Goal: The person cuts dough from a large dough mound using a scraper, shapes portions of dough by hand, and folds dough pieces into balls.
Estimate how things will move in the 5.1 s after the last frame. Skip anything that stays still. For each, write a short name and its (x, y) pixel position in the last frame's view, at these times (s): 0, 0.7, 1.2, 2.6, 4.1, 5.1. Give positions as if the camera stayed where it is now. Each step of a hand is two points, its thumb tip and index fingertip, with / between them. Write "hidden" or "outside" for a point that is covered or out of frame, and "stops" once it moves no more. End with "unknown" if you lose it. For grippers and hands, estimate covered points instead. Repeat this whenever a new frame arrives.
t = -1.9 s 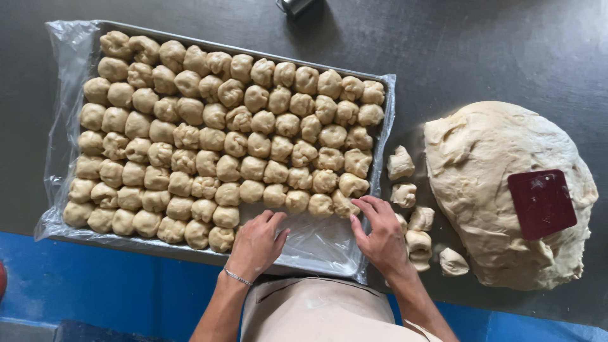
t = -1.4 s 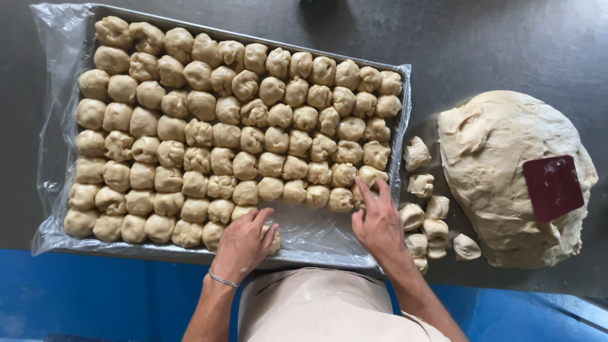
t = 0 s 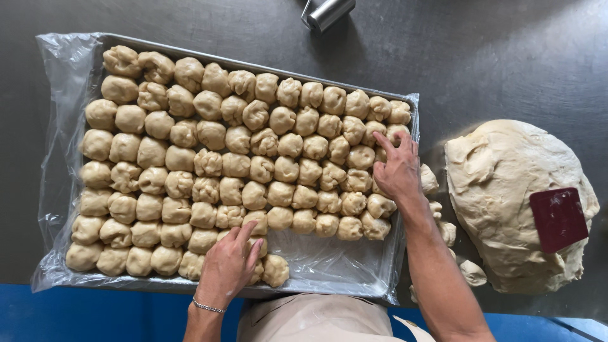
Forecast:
dough ball: (399, 112) (399, 112) (396, 109) (351, 244) (374, 263) (350, 265)
left hand: (260, 242)/(254, 224) (257, 243)/(250, 226) (256, 242)/(250, 225) (67, 227)/(75, 214) (177, 236)/(207, 218) (271, 250)/(262, 224)
right hand: (381, 166)/(376, 135) (401, 125)/(395, 99) (389, 143)/(380, 113) (341, 249)/(349, 234) (366, 264)/(374, 251) (341, 269)/(350, 251)

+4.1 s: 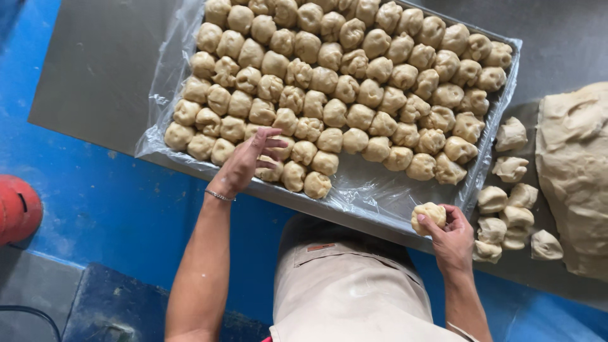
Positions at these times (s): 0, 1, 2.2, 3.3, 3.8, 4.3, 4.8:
dough ball: (317, 185) hidden (371, 188) hidden outside outside outside
dough ball: (428, 218) (414, 211) (390, 250) stops
dough ball: (325, 163) (333, 164) (346, 247) stops
cut dough piece: (486, 252) (486, 252) (486, 252) outside outside outside outside
left hand: (260, 130)/(281, 132) (329, 180)/(325, 153) (377, 203)/(384, 179) outside/(491, 329) outside outside outside
right hand: (421, 215)/(431, 206) (394, 214)/(405, 201) (456, 219)/(476, 210) outside outside outside outside

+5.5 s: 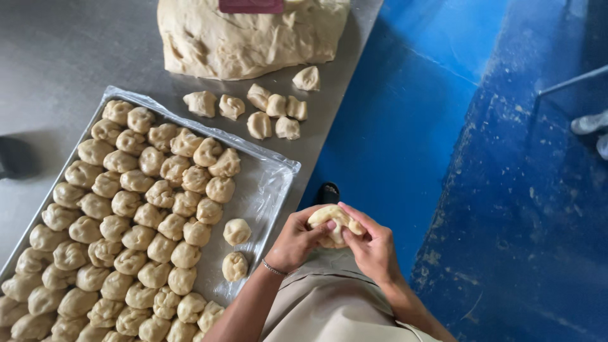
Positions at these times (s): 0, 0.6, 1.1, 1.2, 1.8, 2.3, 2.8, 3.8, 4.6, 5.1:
dough ball: (333, 225) (263, 193) (272, 169) (275, 174) (287, 209) (274, 241) (280, 208) outside outside outside
cut dough piece: (306, 79) (306, 79) (306, 79) (306, 79) (306, 79) (306, 79) (306, 79) (306, 79) (321, 92) (307, 212)
left hand: (334, 222)/(341, 211) (260, 199)/(262, 182) (259, 170)/(276, 156) (267, 175)/(282, 159) (294, 202)/(295, 179) (292, 228)/(284, 206) (258, 171)/(271, 157) (259, 51)/(255, 35) (253, 267)/(223, 250) (262, 227)/(238, 227)
right hand: (344, 231)/(343, 205) (318, 71)/(327, 50) (324, 167)/(313, 158) (306, 181)/(301, 173) (300, 235)/(286, 192) (323, 233)/(282, 213) (309, 220)/(318, 166) outside (324, 100)/(314, 82) (293, 205)/(290, 202)

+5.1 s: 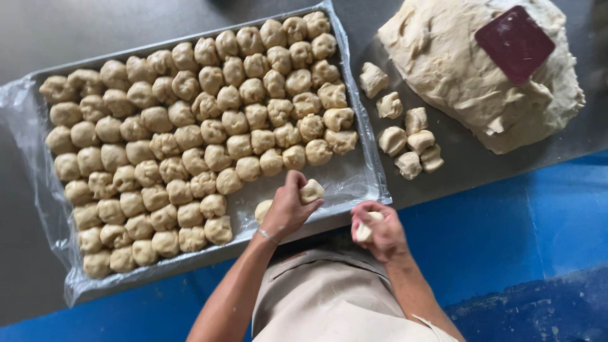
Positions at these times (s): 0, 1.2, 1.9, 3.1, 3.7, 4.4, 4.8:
dough ball: (311, 192) (415, 198) (423, 196) (480, 163) (606, 100) (603, 107) (603, 107)
dough ball: (264, 211) (264, 211) (264, 211) (264, 211) (264, 211) (270, 213) (317, 184)
cut dough piece: (431, 159) (431, 159) (431, 159) (431, 159) (431, 159) (434, 155) (419, 197)
left hand: (321, 202)/(302, 184) (402, 201)/(410, 177) (428, 226)/(429, 172) (498, 129)/(503, 119) (468, 103)/(452, 73) (269, 221)/(257, 203) (307, 185)/(308, 164)
right hand: (360, 211)/(358, 206) (418, 203)/(408, 161) (426, 208)/(423, 176) (477, 189)/(479, 153) (579, 124)/outside (420, 166)/(427, 136) (421, 171)/(411, 174)

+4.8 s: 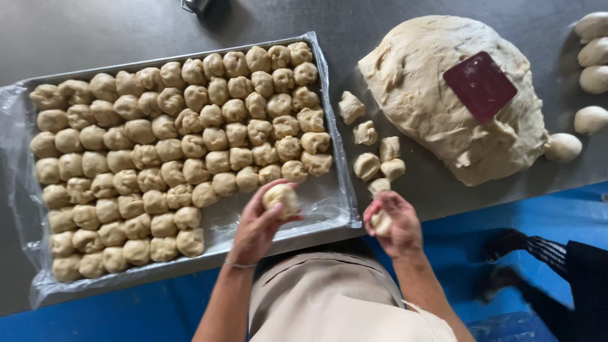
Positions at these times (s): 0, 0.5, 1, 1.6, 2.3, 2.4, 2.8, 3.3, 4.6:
dough ball: (281, 200) (307, 210) (336, 199) (349, 207) (373, 227) (368, 218) (380, 197) (433, 216) (581, 147)
cut dough piece: (381, 222) (343, 235) hidden hidden hidden hidden hidden hidden hidden
left hand: (277, 201)/(281, 181) (304, 196)/(314, 201) (333, 221)/(338, 190) (344, 210)/(349, 193) (365, 231)/(378, 218) (353, 226)/(373, 210) (377, 183)/(384, 170) (425, 173)/(425, 164) (561, 112)/(577, 122)
right hand: (388, 198)/(381, 200) (328, 218)/(326, 207) (342, 234)/(338, 207) (421, 177)/(420, 179) (372, 238)/(369, 194) (362, 228)/(361, 195) (369, 222)/(386, 189) (431, 244)/(443, 188) (545, 159)/outside

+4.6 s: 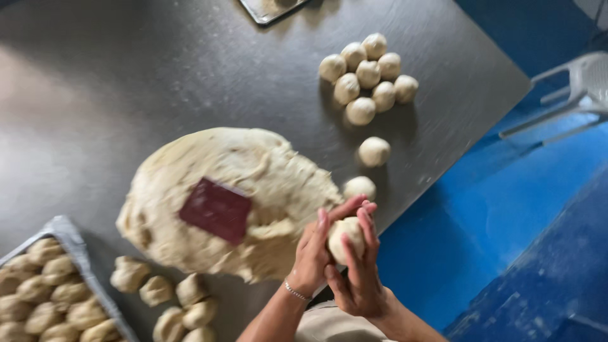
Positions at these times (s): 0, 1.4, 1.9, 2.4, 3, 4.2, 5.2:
dough ball: (359, 189) (386, 131) (389, 125) (389, 125) hidden hidden hidden
dough ball: (346, 239) (427, 154) (434, 98) hidden hidden hidden hidden
cut dough piece: (199, 314) (199, 314) (199, 314) (199, 314) (206, 312) outside hidden
left hand: (323, 202)/(354, 192) (388, 145)/(384, 118) (381, 172)/(370, 160) (248, 335)/(243, 331) outside outside outside
right hand: (336, 251)/(354, 229) (443, 161)/(426, 142) (431, 116)/(442, 93) (259, 287)/(246, 279) (223, 263)/(219, 279) outside outside

